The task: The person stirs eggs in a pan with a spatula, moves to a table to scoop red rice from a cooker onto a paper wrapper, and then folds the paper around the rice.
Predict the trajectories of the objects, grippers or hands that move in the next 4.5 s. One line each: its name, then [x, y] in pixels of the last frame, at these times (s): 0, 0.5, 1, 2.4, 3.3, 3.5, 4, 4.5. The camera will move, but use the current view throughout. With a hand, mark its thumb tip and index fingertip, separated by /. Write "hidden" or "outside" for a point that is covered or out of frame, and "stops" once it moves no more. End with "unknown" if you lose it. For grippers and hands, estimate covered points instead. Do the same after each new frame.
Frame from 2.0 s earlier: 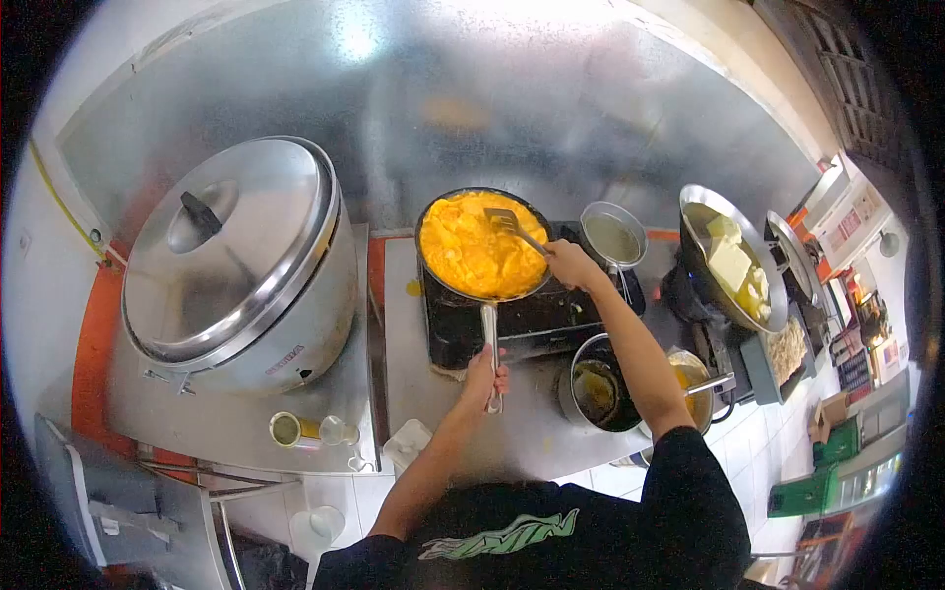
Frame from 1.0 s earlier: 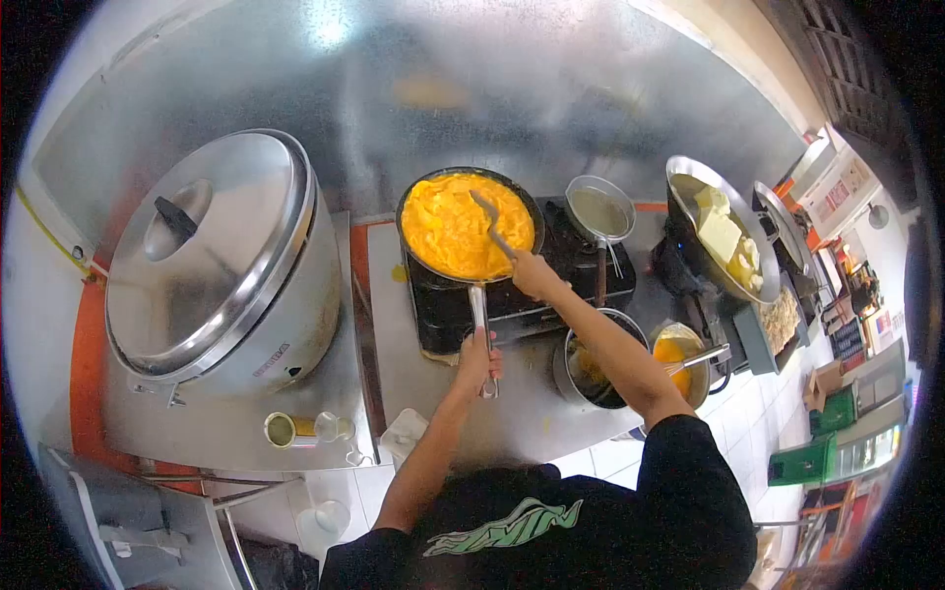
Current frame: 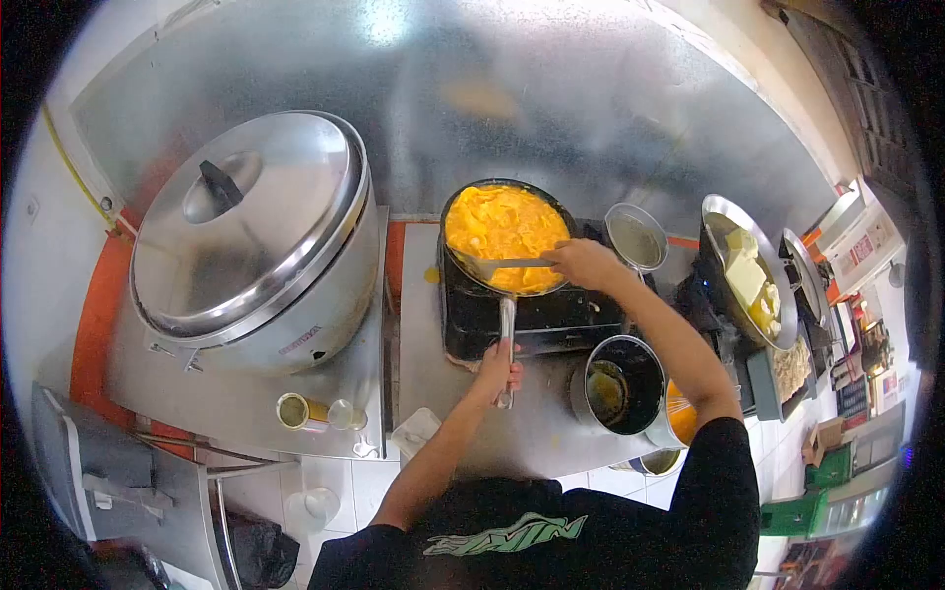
slotted spatula: [505, 264] [475, 245] [506, 244] [499, 230] [546, 226] [527, 211] [541, 210] [551, 293]
right hand: [559, 271]/[551, 260] [492, 271]/[493, 265] [525, 280]/[525, 273] [510, 265]/[514, 263] [574, 249]/[574, 246] [550, 231]/[548, 226] [577, 223]/[567, 218] [575, 319]/[570, 303]

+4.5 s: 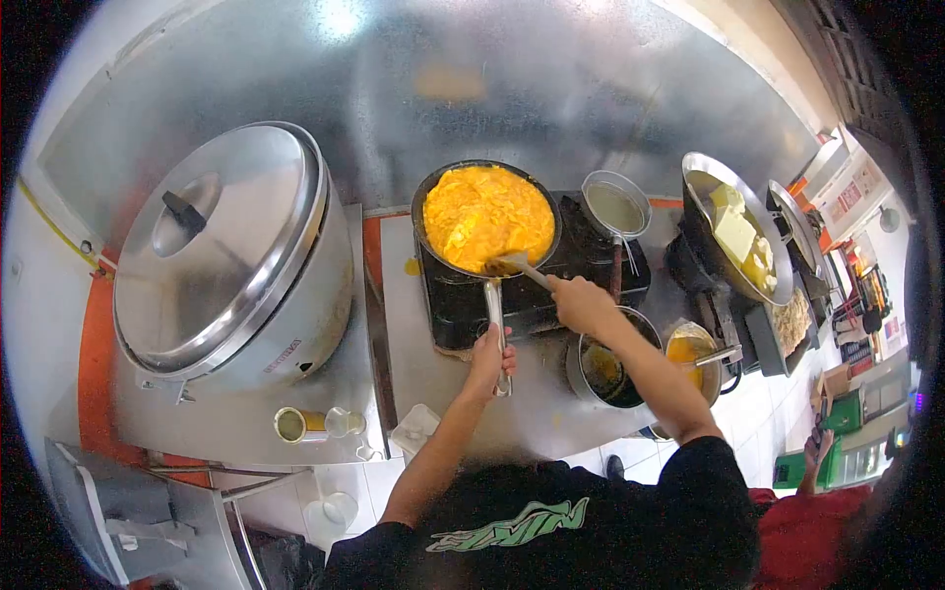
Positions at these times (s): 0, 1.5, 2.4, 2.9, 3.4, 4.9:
slotted spatula: [532, 273] [503, 243] [558, 255] [526, 223] [543, 200] [527, 204]
right hand: [560, 298]/[553, 282] [523, 271]/[522, 256] [597, 262]/[583, 253] [548, 246]/[542, 230] [579, 218]/[567, 208] [570, 218]/[558, 210]

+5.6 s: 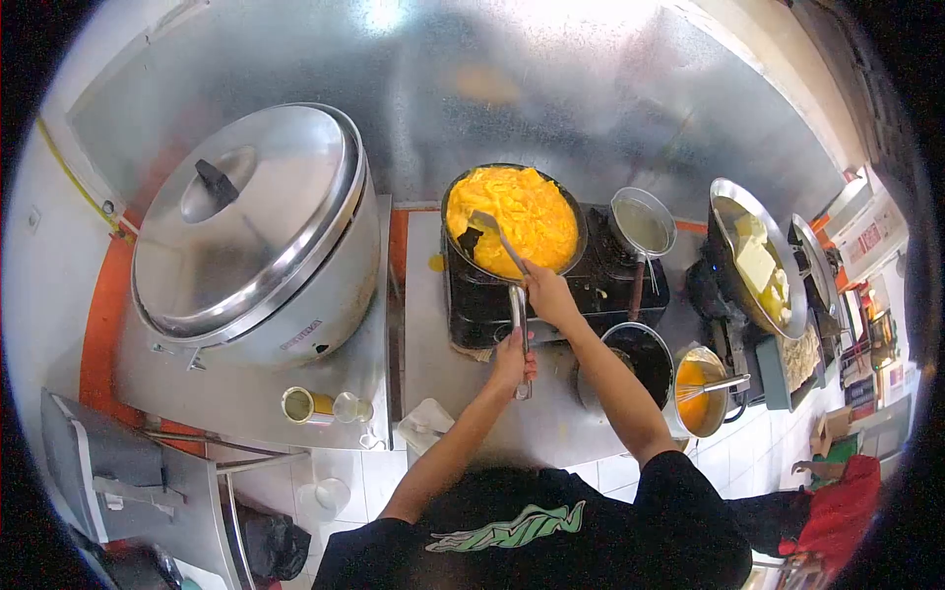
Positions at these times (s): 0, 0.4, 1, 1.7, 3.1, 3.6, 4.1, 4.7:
slotted spatula: [505, 243] [540, 228] [537, 222] [568, 227] [549, 207] [528, 175] [511, 205] [582, 242]
left hand: [516, 327]/[530, 337] [517, 328]/[531, 337] [518, 327]/[531, 336] [516, 326]/[526, 338] [494, 320]/[505, 335] stops
right hand: [526, 278]/[524, 263] [558, 264]/[556, 249] [556, 246]/[553, 238] [580, 238]/[570, 232] [590, 220]/[574, 206] [559, 187]/[547, 179] [555, 209]/[532, 204] [634, 261]/[617, 248]

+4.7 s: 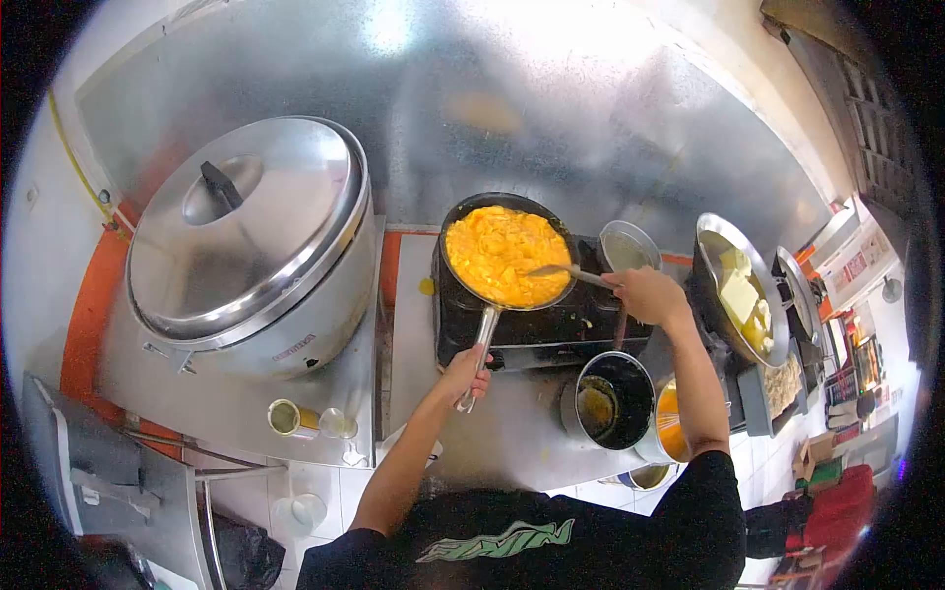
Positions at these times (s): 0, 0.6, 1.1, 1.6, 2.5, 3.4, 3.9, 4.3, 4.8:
slotted spatula: [573, 273] [552, 251] [571, 273] [533, 260] [531, 270] [552, 238] [561, 259] [552, 268] [561, 245]
right hand: [622, 292]/[606, 279] [576, 285]/[570, 267] [614, 286]/[598, 276] [565, 287]/[556, 274] [549, 300]/[549, 292] [573, 273]/[570, 256] [567, 275]/[562, 279] [574, 299]/[571, 282] [570, 263]/[571, 256]

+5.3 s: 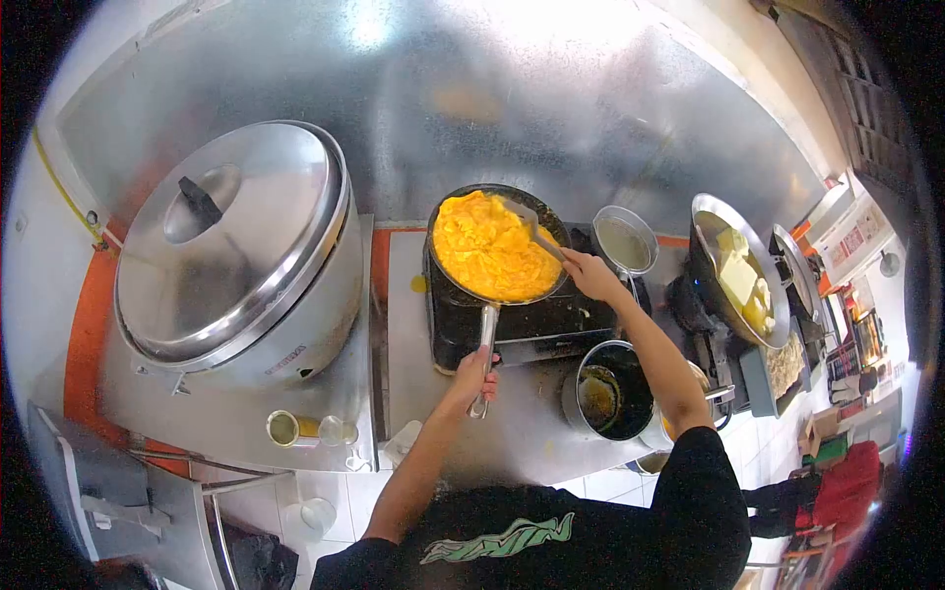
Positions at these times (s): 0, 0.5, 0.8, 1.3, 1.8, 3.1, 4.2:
slotted spatula: [542, 240] [545, 218] [526, 226] [549, 223] [516, 209] [497, 206] [552, 275]
right hand: [565, 262]/[559, 246] [565, 234]/[561, 222] [548, 236]/[539, 235] [592, 237]/[582, 229] [540, 221]/[533, 220] [527, 223]/[515, 212] [588, 296]/[569, 284]

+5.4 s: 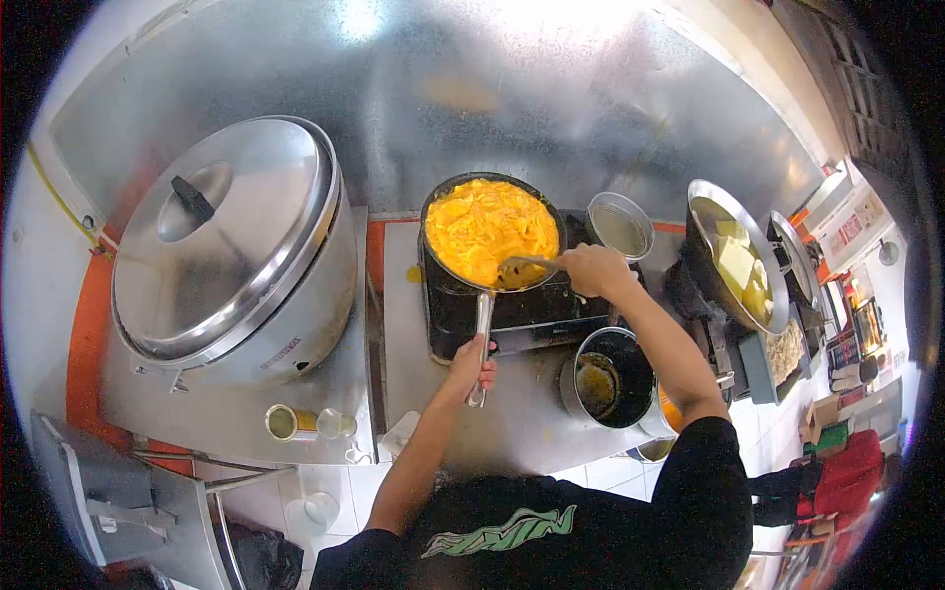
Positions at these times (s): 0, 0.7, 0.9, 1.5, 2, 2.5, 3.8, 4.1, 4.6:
slotted spatula: [537, 263] [541, 205] [544, 264] [544, 216] [542, 210] [548, 238] [531, 235] [559, 235] [541, 217]
right hand: [579, 274]/[578, 270] [579, 232]/[564, 216] [593, 269]/[574, 262] [591, 234]/[571, 222] [581, 234]/[566, 224] [585, 252]/[570, 242] [567, 260]/[550, 244] [608, 242]/[589, 229] [581, 244]/[566, 230]

